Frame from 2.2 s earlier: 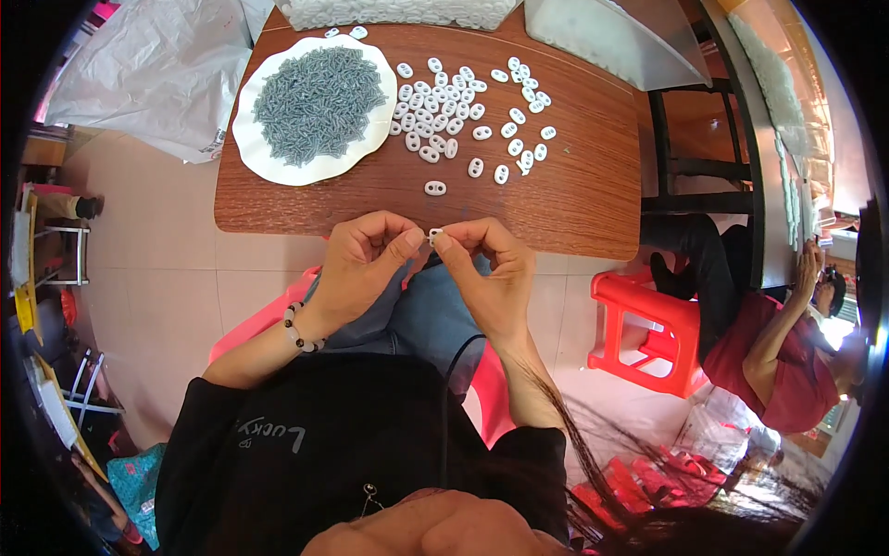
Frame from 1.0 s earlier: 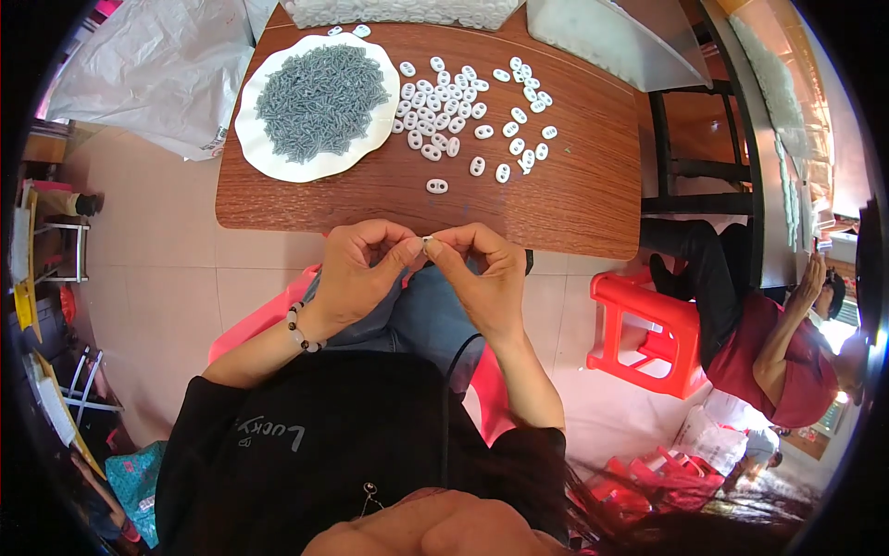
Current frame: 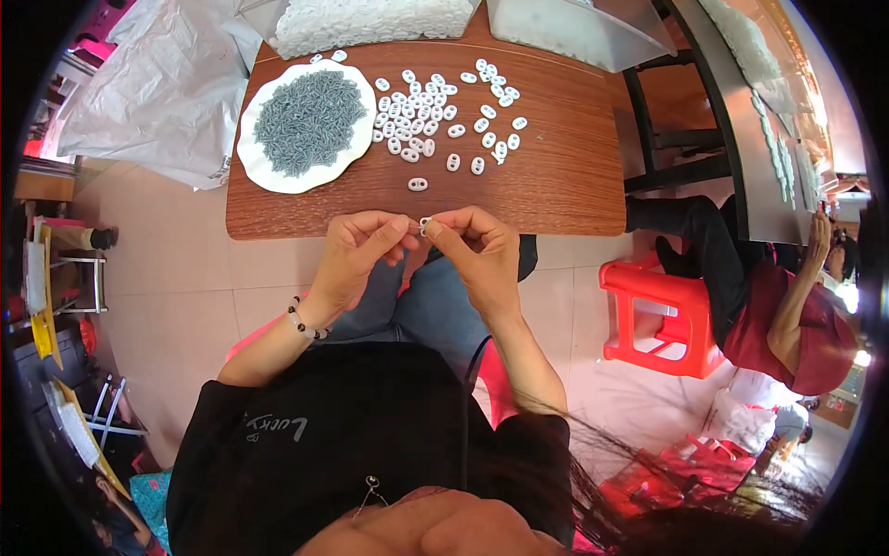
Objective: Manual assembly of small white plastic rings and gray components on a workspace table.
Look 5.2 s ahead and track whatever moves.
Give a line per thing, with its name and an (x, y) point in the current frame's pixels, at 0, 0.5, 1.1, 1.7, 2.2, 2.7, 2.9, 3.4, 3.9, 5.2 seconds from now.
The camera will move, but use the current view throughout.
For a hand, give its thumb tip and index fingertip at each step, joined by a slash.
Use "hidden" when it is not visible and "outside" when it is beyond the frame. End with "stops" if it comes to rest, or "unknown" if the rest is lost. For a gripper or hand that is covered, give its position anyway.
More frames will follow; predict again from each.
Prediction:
white oval two-hole plastic piece: (425, 225) (433, 216) (440, 208) (450, 205) (447, 209) (481, 200) (496, 199) (499, 199) (486, 202) (473, 213)
small gray pin: (417, 224) (425, 215) (433, 208) (438, 205) (454, 201) (469, 198) (485, 196) (489, 196) (476, 201) (466, 203)
left hand: (399, 223)/(414, 229) (411, 215)/(421, 218) (422, 205)/(433, 210) (422, 199)/(435, 210) (435, 206)/(442, 215) (415, 181)/(421, 177) (409, 158)/(418, 145) (409, 193)/(413, 179) (420, 201)/(420, 188) (397, 192)/(406, 180)
right hand: (434, 229)/(431, 225) (441, 219)/(438, 216) (450, 207)/(447, 206) (459, 205)/(456, 202) (456, 209)/(453, 206) (487, 203)/(486, 197) (502, 203)/(502, 197) (506, 202)/(506, 196) (494, 203)/(492, 198) (479, 212)/(474, 200)

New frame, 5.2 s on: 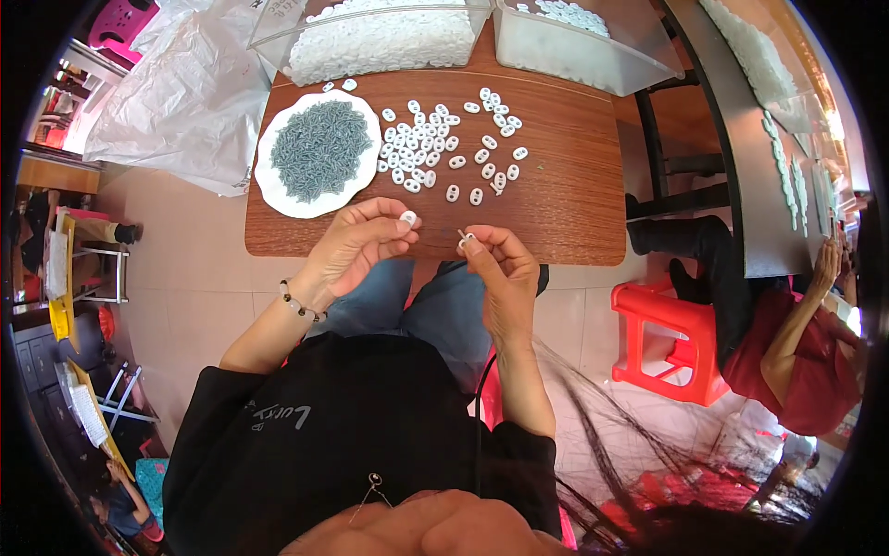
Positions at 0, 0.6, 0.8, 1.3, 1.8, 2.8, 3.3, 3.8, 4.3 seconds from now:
white oval two-hole plastic piece: (467, 243) (466, 244) (469, 243) (448, 250) stops
small gray pin: (461, 234) (458, 239) (463, 236) (438, 245) (438, 245) (438, 245) (439, 246) hidden hidden
white oval two-hole plastic piece: (408, 218) (430, 233) (426, 231) (424, 233) (428, 236) (429, 237) stops
left hand: (399, 221)/(407, 209) (418, 230)/(430, 227) (414, 228)/(426, 223) (409, 230)/(424, 231) (412, 234)/(424, 232) (414, 235)/(424, 234) (414, 235)/(425, 236) (419, 241)/(427, 239) (419, 244)/(425, 243)
right hand: (472, 244)/(469, 230) (470, 249)/(473, 239) (475, 246)/(479, 236) (453, 255)/(456, 247) stops

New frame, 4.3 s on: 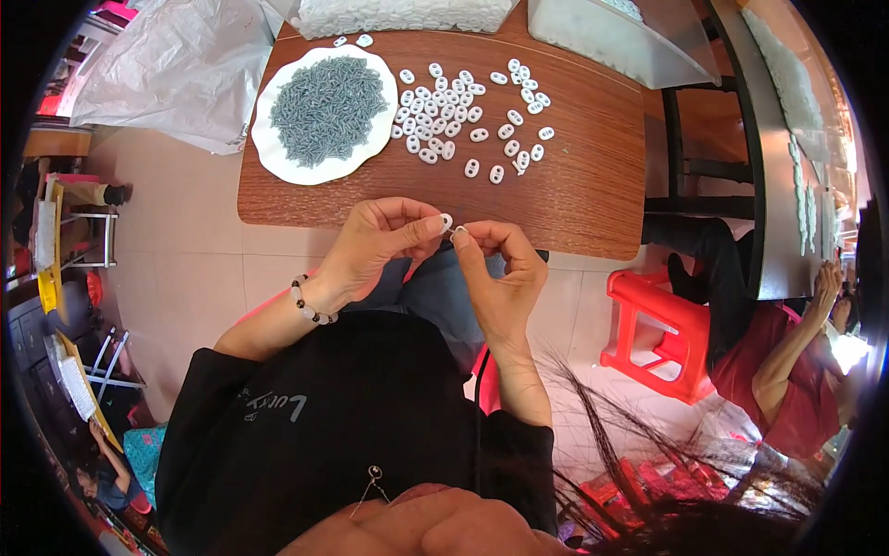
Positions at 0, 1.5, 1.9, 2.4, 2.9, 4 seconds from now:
white oval two-hole plastic piece: (460, 232) (453, 236) (458, 231) (408, 181) (394, 171) (408, 206)
white oval two-hole plastic piece: (446, 222) (451, 223) (453, 220) (404, 171) (391, 162) (404, 198)
left hand: (434, 222)/(439, 220) (433, 226)/(444, 222) (437, 225)/(447, 219) (382, 172)/(400, 167) (371, 162)/(386, 158) (387, 191)/(400, 194)
right hand: (463, 236)/(470, 231) (462, 240)/(465, 231) (466, 236)/(470, 228) (416, 188)/(417, 175) (403, 179)/(406, 165) (403, 212)/(388, 174)

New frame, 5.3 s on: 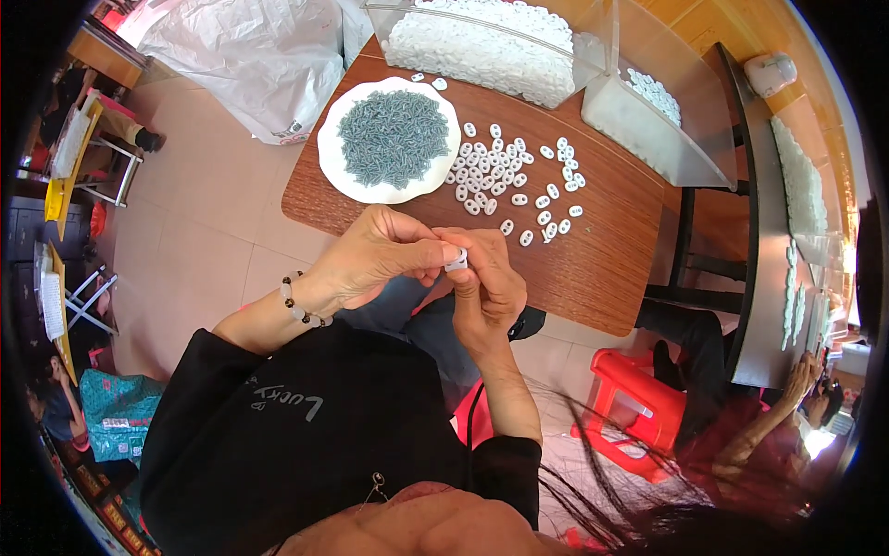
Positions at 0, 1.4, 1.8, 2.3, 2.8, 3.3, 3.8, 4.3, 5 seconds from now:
white oval two-hole plastic piece: (456, 263) (467, 253) (467, 259) (475, 265) (474, 266) (477, 266) (488, 250) (490, 232) (495, 236)
white oval two-hole plastic piece: (457, 256) (467, 246) (467, 251) (475, 258) (473, 260) (478, 262) (488, 247) (490, 229) (496, 233)
left hand: (451, 250)/(450, 260) (455, 241)/(457, 255) (455, 244)/(455, 262) (461, 260)/(463, 277) (461, 260)/(461, 278) (458, 262)/(467, 271) (471, 250)/(481, 257) (472, 232)/(482, 237) (479, 232)/(484, 249)
right hand: (449, 267)/(450, 235) (457, 259)/(457, 220) (463, 268)/(451, 223) (479, 278)/(452, 244) (474, 279)/(452, 246) (472, 278)/(455, 249) (485, 268)/(483, 211) (501, 249)/(487, 209) (482, 250)/(488, 213)

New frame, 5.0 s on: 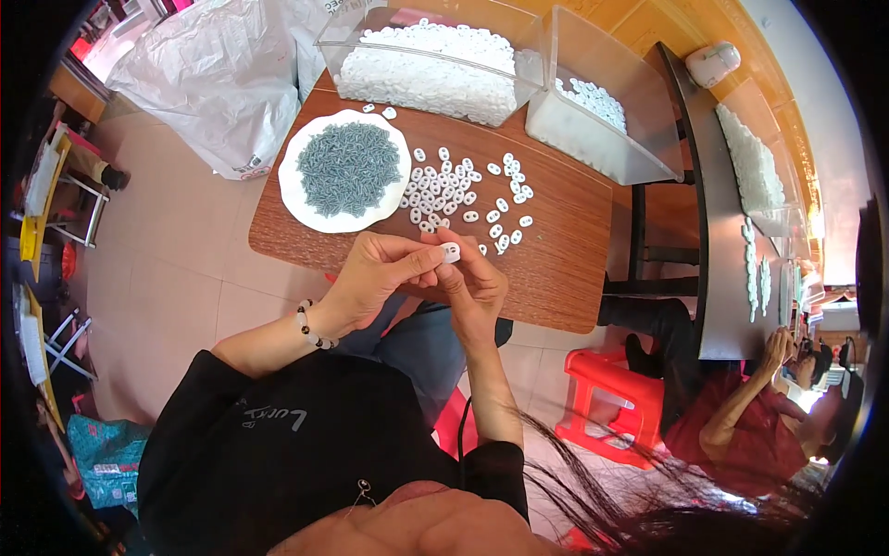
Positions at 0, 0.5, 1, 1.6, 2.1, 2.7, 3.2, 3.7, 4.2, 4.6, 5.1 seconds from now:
white oval two-hole plastic piece: (450, 253) (454, 253) (551, 93) hidden hidden hidden hidden hidden hidden hidden hidden
white oval two-hole plastic piece: (450, 250) (454, 250) (551, 92) hidden hidden hidden hidden hidden hidden hidden hidden
white oval two-hole plastic piece: hidden hidden hidden hidden hidden hidden hidden hidden (434, 205) (429, 221) (423, 227)
white oval two-hole plastic piece: hidden hidden hidden hidden hidden hidden hidden hidden (441, 203) (438, 221) (446, 222)
left hand: (435, 251)/(440, 265) (440, 253)/(445, 266) (551, 92)/(528, 93) (577, 96)/(565, 93) (375, 267)/(372, 266) (390, 274)/(388, 271) (387, 260)/(383, 261) (388, 251)/(386, 253) (405, 235)/(411, 224) (421, 221)/(430, 214) (416, 225)/(424, 222)
right hand: (439, 267)/(441, 232) (442, 266)/(443, 235) (527, 288)/(519, 269) (516, 287)/(510, 278) (461, 252)/(467, 233) (433, 213)/(432, 199) (433, 212)/(434, 201) (434, 213)/(435, 200) (441, 206)/(450, 193) (445, 220)/(443, 213) (453, 220)/(452, 217)

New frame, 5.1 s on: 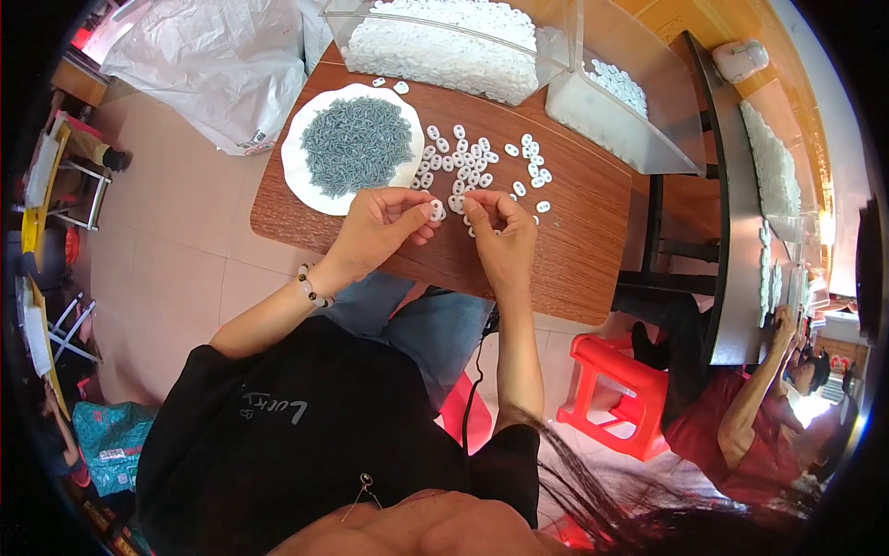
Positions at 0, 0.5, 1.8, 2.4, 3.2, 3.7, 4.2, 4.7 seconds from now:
white oval two-hole plastic piece: (460, 204) (439, 208) (469, 218) hidden hidden (472, 217) stops
small gray pin: hidden hidden hidden hidden (428, 196) (439, 256) (439, 282) (433, 270)
left hand: (429, 209)/(437, 205) (417, 210)/(433, 216) (347, 155)/(342, 152) (356, 167)/(350, 165) (424, 197)/(423, 207) (434, 251)/(437, 260) (435, 282)/(434, 292) (429, 263)/(429, 273)
right hand: (468, 204)/(466, 200) (452, 219)/(454, 205) (476, 219)/(476, 212) (463, 221)/(464, 214) (441, 225)/(448, 210) (448, 263)/(453, 257) (447, 289)/(449, 283) (510, 227)/(513, 218)

